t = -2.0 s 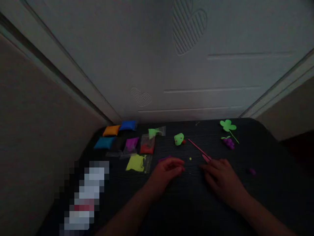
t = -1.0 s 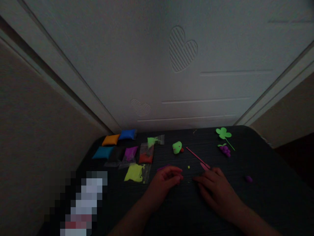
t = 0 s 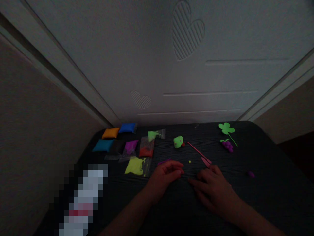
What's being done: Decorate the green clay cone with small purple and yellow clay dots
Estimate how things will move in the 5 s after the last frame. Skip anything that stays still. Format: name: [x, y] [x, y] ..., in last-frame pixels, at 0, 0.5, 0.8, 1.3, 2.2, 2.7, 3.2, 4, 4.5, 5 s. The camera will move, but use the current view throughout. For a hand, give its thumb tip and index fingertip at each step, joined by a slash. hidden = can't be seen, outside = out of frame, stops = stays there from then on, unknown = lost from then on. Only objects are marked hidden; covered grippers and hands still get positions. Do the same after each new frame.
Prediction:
right hand: [198, 189]/[186, 179] [198, 187]/[187, 176] [198, 190]/[186, 179] [198, 187]/[189, 176] [197, 189]/[188, 178] [198, 186]/[191, 177] [198, 189]/[190, 181] [200, 187]/[192, 179] [206, 178]/[199, 171] [200, 183]/[194, 175]

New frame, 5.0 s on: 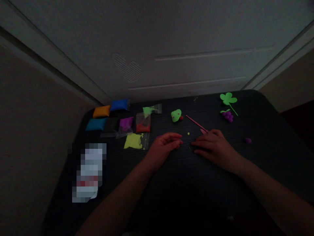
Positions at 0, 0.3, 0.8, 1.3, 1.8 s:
right hand: [197, 151]/[192, 145] [200, 148]/[195, 142] [201, 136]/[197, 131] [195, 151]/[190, 145] [204, 127]/[203, 125]

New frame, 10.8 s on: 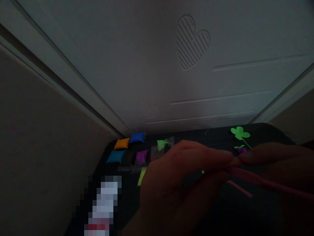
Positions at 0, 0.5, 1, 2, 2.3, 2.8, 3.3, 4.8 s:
small purple clay piece: hidden [201, 161] [150, 129] [159, 133] [170, 139] [185, 149] [212, 168] [234, 189]

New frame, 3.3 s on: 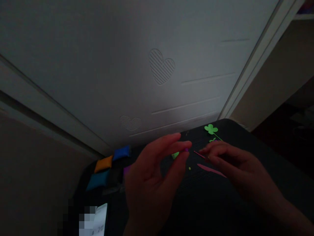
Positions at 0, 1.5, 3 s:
small purple clay piece: [186, 150] [196, 156] [182, 153]
left hand: [183, 157]/[180, 136] [195, 165]/[206, 127] [184, 156]/[169, 126]
right hand: [210, 161]/[208, 163] [202, 161]/[201, 159] [206, 158]/[209, 158]

